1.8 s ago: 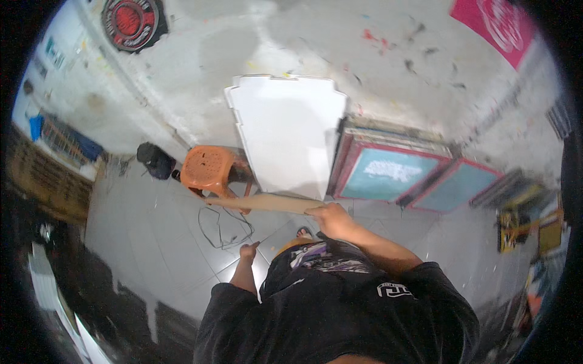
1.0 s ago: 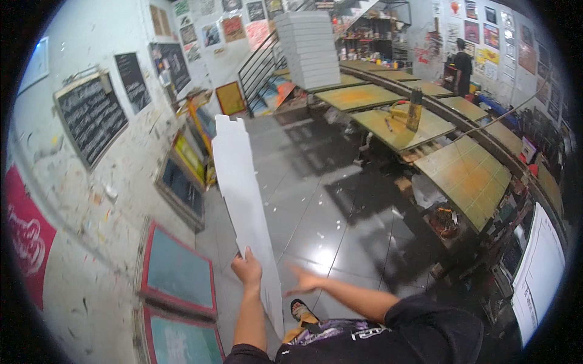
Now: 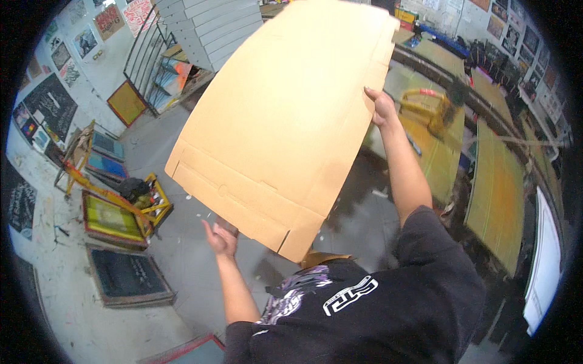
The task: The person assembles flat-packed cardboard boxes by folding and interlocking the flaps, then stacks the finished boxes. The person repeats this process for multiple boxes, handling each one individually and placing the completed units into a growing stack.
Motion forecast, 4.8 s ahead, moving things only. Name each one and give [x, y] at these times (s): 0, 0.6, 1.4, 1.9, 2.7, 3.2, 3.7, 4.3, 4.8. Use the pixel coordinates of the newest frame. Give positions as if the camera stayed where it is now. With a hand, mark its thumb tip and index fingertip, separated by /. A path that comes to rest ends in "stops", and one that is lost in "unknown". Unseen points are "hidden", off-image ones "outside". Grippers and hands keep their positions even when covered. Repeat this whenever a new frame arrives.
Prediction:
white and brown folding cardboard box: [287, 114] [293, 117] [294, 116] [279, 91] [276, 78] [269, 84] [267, 90] [265, 94] [261, 92]
left hand: [202, 221]/[220, 210] [238, 142]/[250, 139] [252, 175]/[265, 174] [244, 154]/[262, 151] [230, 119]/[252, 112] [236, 111]/[257, 107] [200, 150]/[190, 138] [203, 128]/[213, 117] [204, 128]/[215, 116]
right hand: [365, 87]/[358, 84] [307, 112]/[312, 91] [296, 149]/[307, 144] [237, 98]/[250, 81] [247, 116]/[261, 104] [271, 106]/[281, 98] [290, 178]/[309, 161] [246, 162]/[246, 133] [198, 107]/[209, 86]

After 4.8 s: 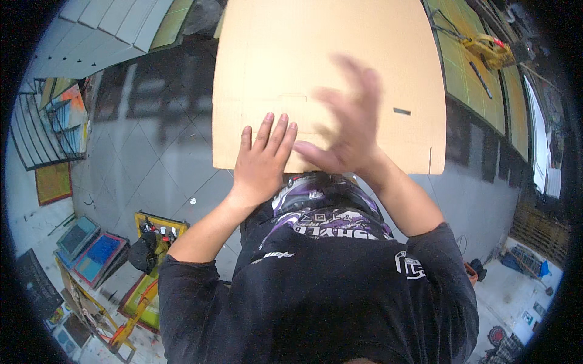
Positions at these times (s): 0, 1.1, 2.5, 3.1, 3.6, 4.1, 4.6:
white and brown folding cardboard box: [326, 45] [323, 58] [324, 67] [325, 65] [330, 64] [333, 59] [337, 42]
left hand: [280, 155]/[291, 125] [285, 166]/[296, 136] [282, 174]/[293, 142] [273, 173]/[280, 137] [270, 171]/[279, 135] [255, 175]/[282, 131] [269, 126]/[270, 123]
right hand: [301, 145]/[320, 90] [295, 147]/[304, 98] [268, 148]/[291, 115] [289, 155]/[297, 111] [319, 173]/[316, 120] [410, 174]/[396, 147] [425, 143]/[412, 133]

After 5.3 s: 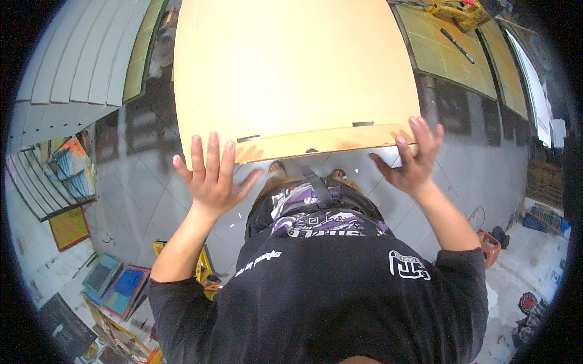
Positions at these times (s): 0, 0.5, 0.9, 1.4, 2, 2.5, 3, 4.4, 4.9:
white and brown folding cardboard box: [291, 45] [288, 29] [286, 33] [281, 54] [278, 6] [267, 3] [278, 16] [299, 50] [302, 67]
left hand: [250, 161]/[224, 132] [246, 133]/[243, 97] [237, 139]/[238, 108] [198, 177]/[175, 161] [158, 140]/[179, 103] [180, 124]/[178, 88] [192, 115]/[186, 98] [212, 136]/[212, 130] [218, 145]/[227, 133]
right hand: [380, 147]/[398, 122] [373, 117]/[364, 91] [375, 125]/[368, 97] [410, 149]/[429, 124] [438, 101]/[406, 82] [409, 101]/[398, 83] [403, 99]/[394, 92] [381, 106]/[394, 102] [402, 120]/[413, 117]

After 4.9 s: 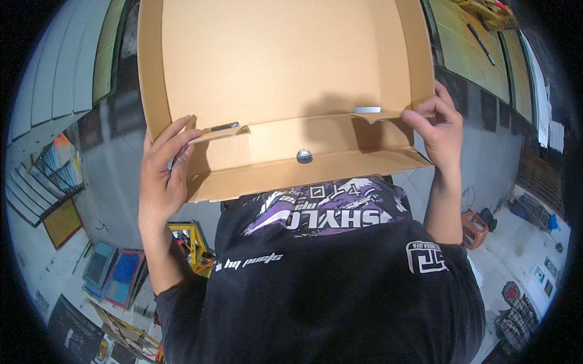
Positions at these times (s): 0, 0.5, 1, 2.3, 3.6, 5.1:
white and brown folding cardboard box: [284, 50] [266, 50] [258, 39] [262, 40] outside outside
left hand: [188, 148]/[196, 133] [119, 168]/[127, 122] [153, 172]/[151, 135] [196, 155]/[190, 123] [167, 76]/[146, 54] outside
right hand: [403, 117]/[416, 115] [428, 125]/[435, 95] [462, 147]/[437, 104] [395, 118]/[395, 98] [411, 55]/[430, 34] outside

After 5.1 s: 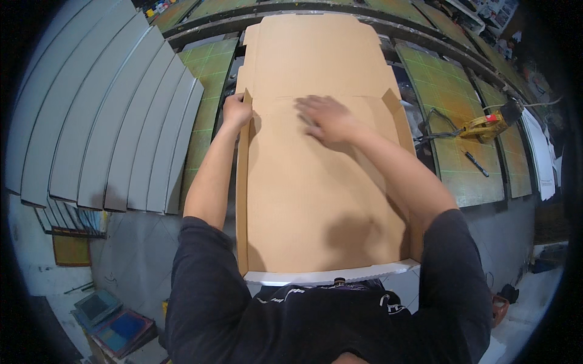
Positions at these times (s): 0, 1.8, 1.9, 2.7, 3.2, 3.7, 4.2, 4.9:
white and brown folding cardboard box: [323, 146] [316, 149] [316, 149] [323, 125] [337, 109] [352, 104] [349, 96] [330, 101]
left hand: [249, 105]/[250, 99] [252, 103]/[255, 110] [251, 106]/[253, 114] [243, 61]/[241, 57] [256, 17]/[240, 9] [243, 17]/outside [262, 14]/outside [266, 40]/[252, 11]
right hand: [310, 127]/[300, 103] [363, 86]/[369, 77] [378, 92]/[384, 83] [396, 73]/[401, 69] [425, 30]/[429, 21] [458, 41]/[467, 27] [442, 35]/[455, 32] [398, 36]/[416, 19]

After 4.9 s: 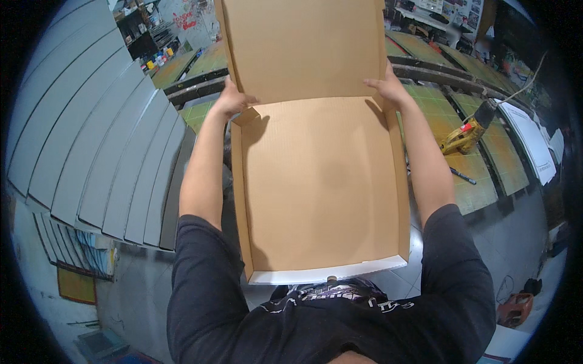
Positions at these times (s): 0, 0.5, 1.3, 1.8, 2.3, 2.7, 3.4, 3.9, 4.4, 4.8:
white and brown folding cardboard box: [314, 146] [313, 163] [305, 153] [308, 155] [307, 158] [312, 160] [316, 176] [318, 176] [309, 177] [310, 178]
left hand: [255, 98]/[242, 72] [256, 109]/[245, 96] [238, 109]/[233, 98] [235, 107]/[241, 107] [236, 119]/[238, 124] [250, 119]/[242, 110] [325, 176]/[306, 149] [258, 129]/[231, 117] [245, 134]/[244, 131] [249, 143]/[245, 140]
right hand: [366, 76]/[380, 55] [366, 98]/[374, 71] [366, 96]/[382, 74] [376, 91]/[378, 88] [373, 89]/[373, 86] [373, 87]/[373, 83] [376, 102]/[377, 95] [375, 99]/[375, 94] [373, 107]/[373, 104] [370, 108]/[371, 103]

